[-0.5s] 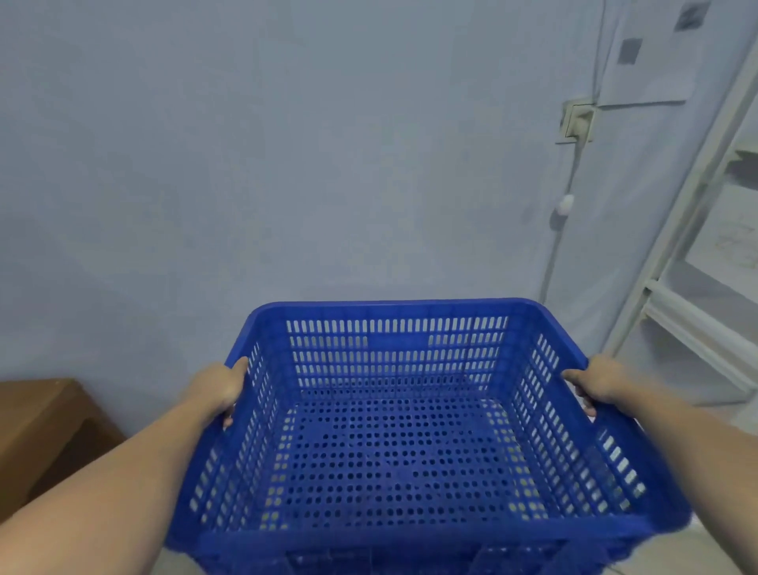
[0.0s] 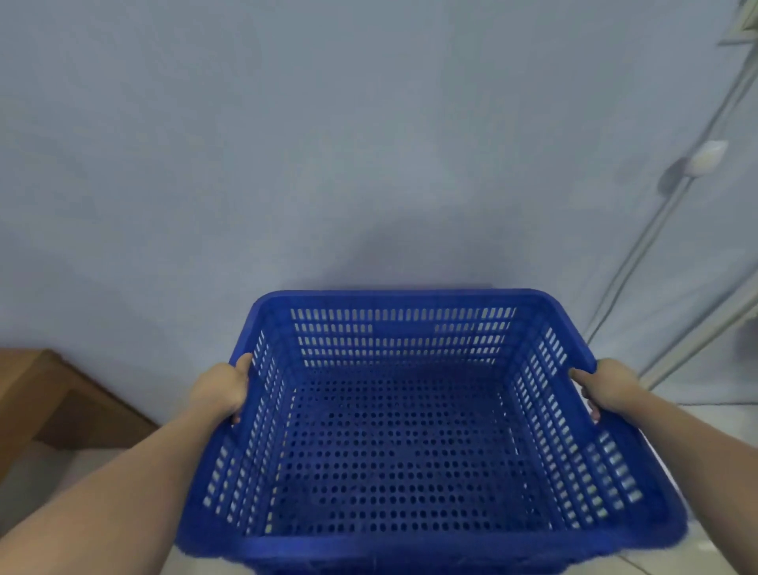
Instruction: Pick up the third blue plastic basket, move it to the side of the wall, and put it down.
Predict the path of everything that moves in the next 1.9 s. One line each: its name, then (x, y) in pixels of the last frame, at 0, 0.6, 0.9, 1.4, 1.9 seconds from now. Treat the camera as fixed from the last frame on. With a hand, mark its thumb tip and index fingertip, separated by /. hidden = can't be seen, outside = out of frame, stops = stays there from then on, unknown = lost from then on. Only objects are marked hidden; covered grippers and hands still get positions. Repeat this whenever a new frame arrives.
blue plastic basket: (412, 424) (404, 429) (404, 414) (408, 401) (404, 408)
left hand: (245, 357)/(241, 407) (249, 408)/(252, 363) (254, 398)/(257, 354) (261, 359)/(252, 367) (256, 377)/(249, 349)
right hand: (574, 374)/(591, 403) (550, 378)/(565, 402) (545, 365)/(560, 387) (543, 356)/(558, 375) (546, 367)/(558, 386)

